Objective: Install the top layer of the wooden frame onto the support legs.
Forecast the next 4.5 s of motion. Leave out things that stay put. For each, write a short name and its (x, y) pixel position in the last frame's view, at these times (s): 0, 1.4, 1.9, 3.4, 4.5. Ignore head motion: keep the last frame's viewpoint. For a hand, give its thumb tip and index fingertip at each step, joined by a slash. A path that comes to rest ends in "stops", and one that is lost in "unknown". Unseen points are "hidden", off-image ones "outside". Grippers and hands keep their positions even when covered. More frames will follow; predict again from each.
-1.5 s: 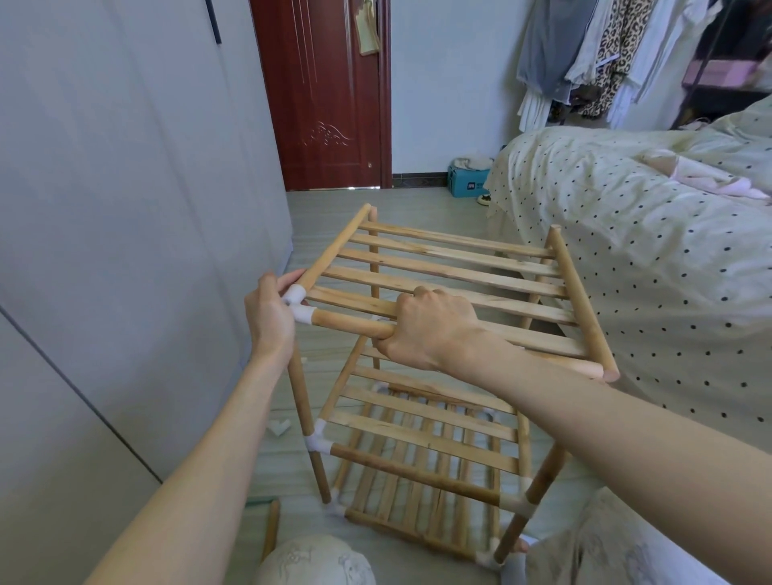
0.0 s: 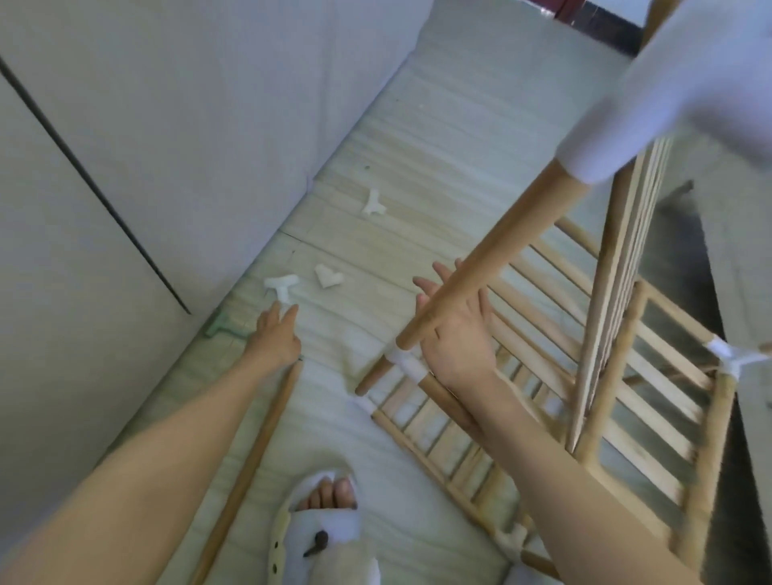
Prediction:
wooden rack frame: (567, 386) (583, 422) (583, 422) (610, 418) (602, 426)
white plastic corner connector: (281, 287) (361, 296) hidden outside hidden
left hand: (292, 334)/(291, 303) (332, 278)/(334, 283) unknown
right hand: (427, 293)/(418, 277) (455, 350)/(429, 356) unknown

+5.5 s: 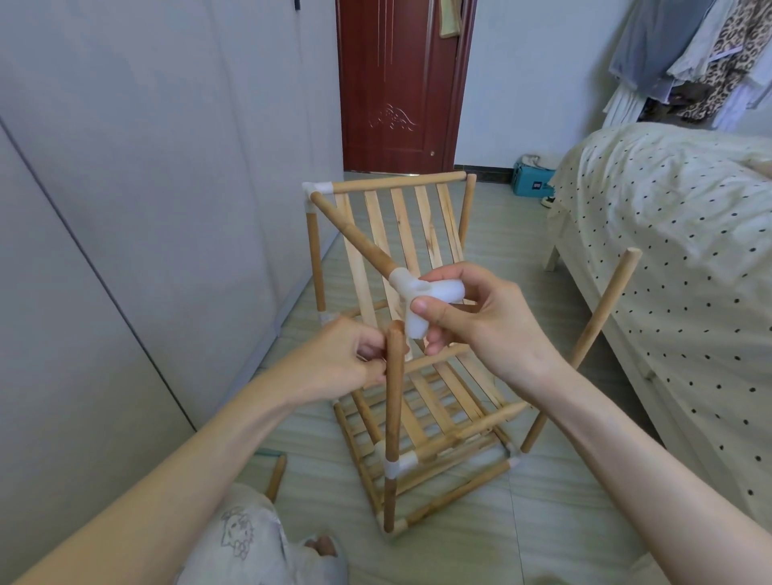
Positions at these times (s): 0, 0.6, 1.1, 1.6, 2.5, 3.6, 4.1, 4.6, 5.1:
wooden rack frame: (416, 392) (416, 400) (411, 401) (409, 389) (406, 365) (400, 366) (379, 351) (396, 370) (398, 366)
slatted wooden shelf panel: (404, 253) (404, 253) (404, 253) (404, 253) (404, 253) (429, 265) (429, 265) (438, 235) (445, 223)
white plastic corner connector: (420, 296) (411, 298) (409, 305) (410, 308) (397, 310) (311, 276) (319, 274) stops
left hand: (390, 368)/(411, 372) (422, 368)/(403, 382) (419, 369)/(426, 372) (366, 207)/(383, 228) (387, 211)/(378, 273) (301, 252)/(322, 258) (301, 249)/(322, 257) stops
right hand: (411, 302)/(415, 284) (397, 311)/(405, 288) (398, 321)/(404, 298) (399, 323)/(404, 301) (384, 315)/(396, 311) (380, 374)/(380, 350) (389, 367)/(378, 346) (398, 307)/(386, 290) (386, 285)/(399, 280)

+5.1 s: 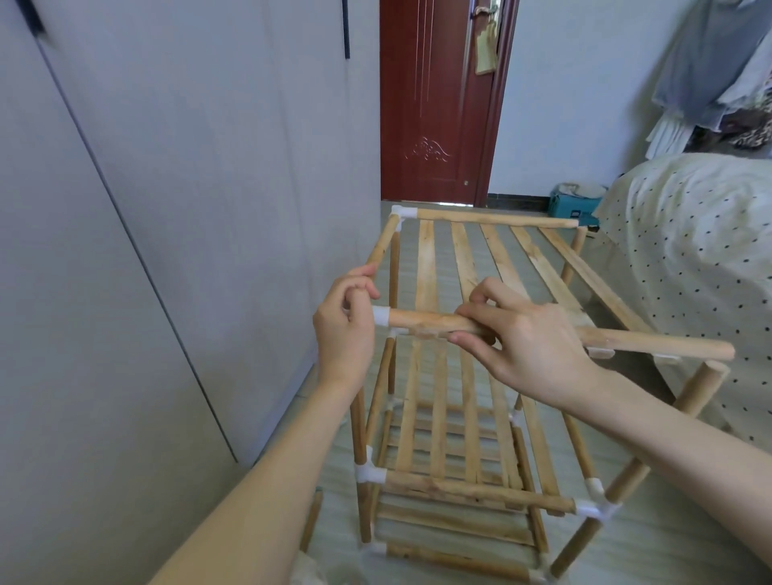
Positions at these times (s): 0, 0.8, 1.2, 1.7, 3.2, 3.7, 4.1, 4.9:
wooden rack frame: (464, 422) (483, 427) (485, 433) (485, 430) (491, 417) (479, 412) (459, 383) (463, 360)
slatted wooden shelf panel: (507, 268) (522, 266) (527, 272) (541, 272) (541, 265) (522, 262) (494, 251) (505, 237)
white plastic corner connector: (379, 316) (411, 352) (523, 394) (523, 394) (445, 356) (385, 294) (349, 256) (370, 240)
left hand: (359, 289)/(382, 301) (447, 279)/(478, 301) (564, 311)/(588, 327) (566, 302)/(580, 343) (510, 290)/(527, 323) (492, 310)/(466, 317) (398, 280)/(413, 267) (412, 300)/(423, 228)
right hand: (449, 333)/(459, 326) (544, 282)/(527, 332) (647, 267)/(614, 332) (638, 271)/(620, 325) (569, 289)/(558, 329) (507, 324)/(519, 318) (565, 329)/(565, 298) (553, 321)/(547, 275)

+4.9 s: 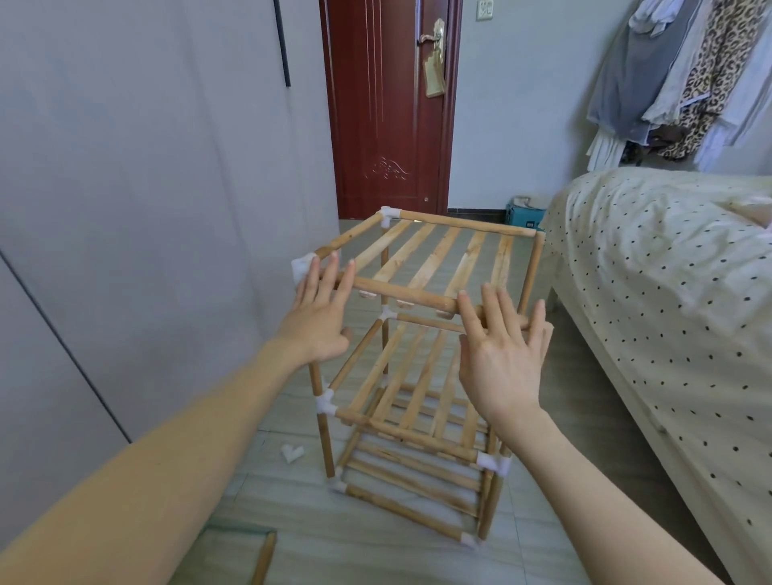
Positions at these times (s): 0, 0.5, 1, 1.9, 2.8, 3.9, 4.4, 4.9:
wooden rack frame: (416, 380) (437, 381) stops
white plastic corner connector: (292, 454) (292, 454) (292, 454) (279, 473) (583, 308) (562, 312) (560, 309) (548, 304)
left hand: (344, 327)/(348, 256) (253, 488)/(261, 449) (240, 546)/(237, 516) (231, 567)/(228, 544) (461, 334)/(480, 309) (509, 300)/(522, 290) stops
right hand: (478, 342)/(469, 297) (358, 481)/(345, 444) (285, 482)/(283, 459) (269, 485)/(270, 472) (558, 303)/(583, 291) (560, 313)/(555, 296) (560, 311)/(553, 297) (547, 313)/(553, 275)

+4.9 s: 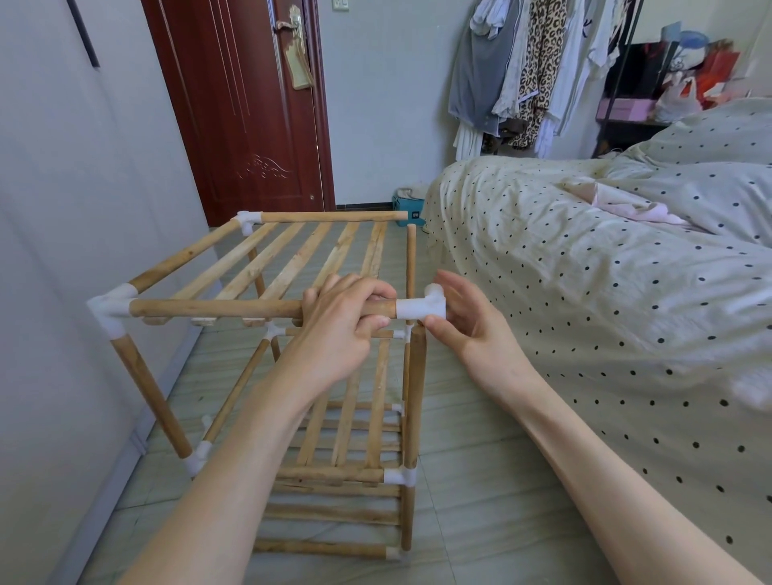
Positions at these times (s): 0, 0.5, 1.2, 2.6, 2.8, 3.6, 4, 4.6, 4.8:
wooden rack frame: (338, 398) (339, 399) (326, 398) (320, 413) (328, 424) (321, 422) (333, 423) stops
slatted wooden shelf panel: (309, 262) (309, 261) (287, 252) (288, 268) (285, 276) (289, 278) (288, 275) (282, 280) (284, 283)
white plastic corner connector: (111, 308) (110, 307) (94, 294) (89, 314) (76, 335) (77, 326) (102, 287) (99, 291) (96, 291)
white plastic corner connector: (423, 305) (417, 306) (373, 300) (409, 337) (428, 340) (398, 356) (329, 374) (327, 384) (327, 382)
left hand: (384, 306)/(398, 290) (378, 305)/(403, 281) (378, 295)/(359, 297) (352, 335)/(349, 330) (371, 342)/(373, 331) (349, 350)/(366, 336) (294, 301)/(300, 338) (286, 334)/(301, 330) (246, 325)/(271, 329)
right hand: (422, 316)/(424, 274) (413, 324)/(423, 287) (382, 362)/(375, 365) (404, 292)/(407, 320) (413, 270)/(415, 316) (397, 312)/(399, 331) (334, 324)/(289, 370) (335, 339)/(290, 395) (333, 343)/(286, 380)

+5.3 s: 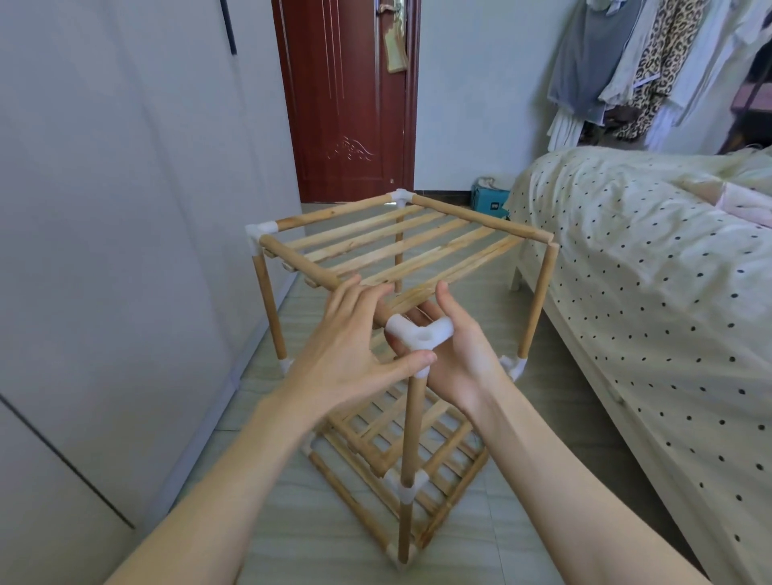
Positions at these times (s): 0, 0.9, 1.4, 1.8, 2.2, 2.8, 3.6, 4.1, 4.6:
wooden rack frame: (398, 392) (400, 389) (397, 395) (403, 392) (403, 389) (411, 389) (411, 375) (412, 360) (412, 360)
slatted wooden shelf panel: (398, 245) (406, 248) (406, 247) (409, 246) (408, 247) (422, 246) (423, 244) (426, 234) (426, 234)
white plastic corner connector: (258, 234) (258, 228) (260, 226) (260, 226) (261, 225) (275, 220) (272, 219) (304, 208) (304, 208)
white plastic corner connector: (420, 337) (384, 338) (386, 340) (373, 342) (367, 339) (357, 334) (337, 323) (291, 285) (291, 285)
wooden rod: (230, 565) (230, 565) (230, 565) (230, 565) (230, 565) (230, 565) (230, 565) (230, 565) outside
left hand: (435, 351)/(394, 280) (394, 350)/(366, 275) (359, 295)/(321, 263) (303, 302)/(326, 288) (300, 294)/(311, 300) (282, 286)/(301, 290) (339, 340)/(312, 276) (292, 357)/(290, 329) outside/(212, 576)
right hand: (436, 281)/(388, 292) (436, 255)/(372, 281) (424, 267)/(380, 284) (411, 266)/(379, 284) (398, 269)/(367, 285) (399, 271)/(373, 287) (348, 300)/(340, 285) (350, 438)/(354, 401) (352, 458)/(351, 407)

